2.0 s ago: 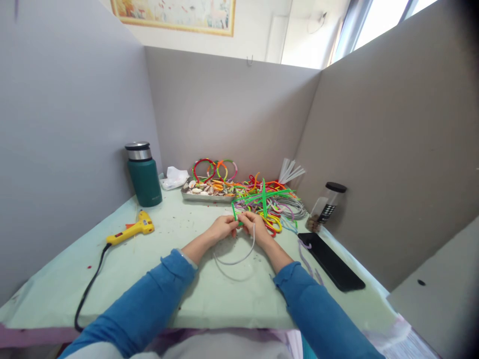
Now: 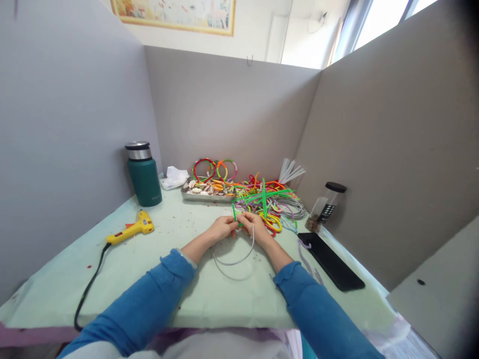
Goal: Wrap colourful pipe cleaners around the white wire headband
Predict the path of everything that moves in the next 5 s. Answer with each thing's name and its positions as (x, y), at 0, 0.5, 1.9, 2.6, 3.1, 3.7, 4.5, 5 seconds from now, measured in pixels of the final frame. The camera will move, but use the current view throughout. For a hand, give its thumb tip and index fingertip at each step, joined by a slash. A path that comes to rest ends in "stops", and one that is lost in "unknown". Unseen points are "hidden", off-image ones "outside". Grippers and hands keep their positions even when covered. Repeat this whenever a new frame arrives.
white wire headband: (241, 260) (241, 260) (241, 264) (239, 272) (239, 272) (242, 269) (244, 265) (244, 261)
green pipe cleaner: (237, 220) (237, 219) (238, 215) (242, 222) (245, 223) (245, 220) (244, 215) (242, 212)
left hand: (240, 224)/(237, 230) (240, 224)/(237, 230) (239, 226)/(238, 232) (244, 227)/(239, 232) (245, 226)/(238, 232) (243, 221)/(238, 223) (244, 220)/(240, 218) (240, 216)/(237, 216)

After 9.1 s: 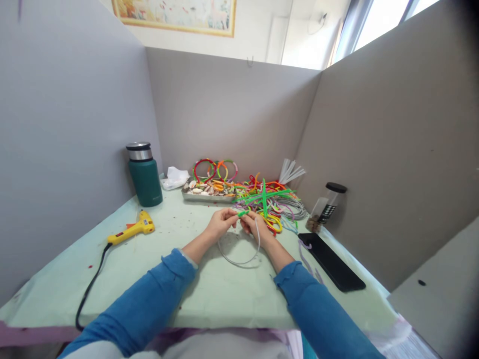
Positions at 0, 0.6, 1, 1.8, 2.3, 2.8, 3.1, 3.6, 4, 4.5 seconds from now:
white wire headband: (245, 262) (246, 259) (244, 252) (242, 247) (244, 250) (241, 240) (242, 242) (242, 242) (242, 239) (241, 234)
left hand: (241, 216)/(238, 217) (239, 214)/(236, 217) (236, 213)/(233, 218) (237, 216)/(233, 221) (238, 217)/(234, 222) (237, 216)/(232, 223) stops
right hand: (241, 215)/(243, 221) (241, 215)/(242, 219) (240, 216)/(241, 221) (237, 222)/(236, 220) stops

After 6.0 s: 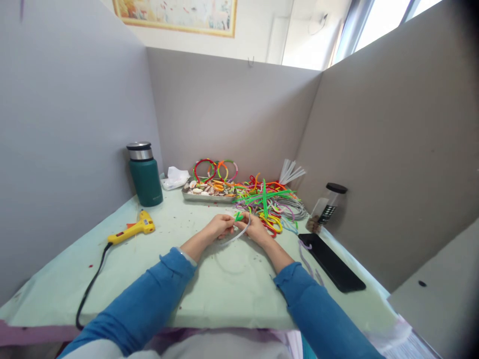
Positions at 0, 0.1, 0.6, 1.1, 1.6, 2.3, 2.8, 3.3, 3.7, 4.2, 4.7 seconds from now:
white wire headband: (239, 235) (240, 236) (240, 236) (237, 234) (235, 231) (235, 232) (232, 230) (236, 234) (236, 233) (232, 228) (232, 230)

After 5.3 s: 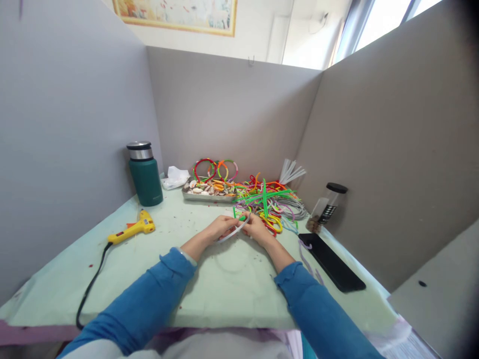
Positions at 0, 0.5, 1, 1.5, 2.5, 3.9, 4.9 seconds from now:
white wire headband: (235, 231) (236, 231) (236, 231) (236, 231) (236, 233) (241, 243) (242, 249)

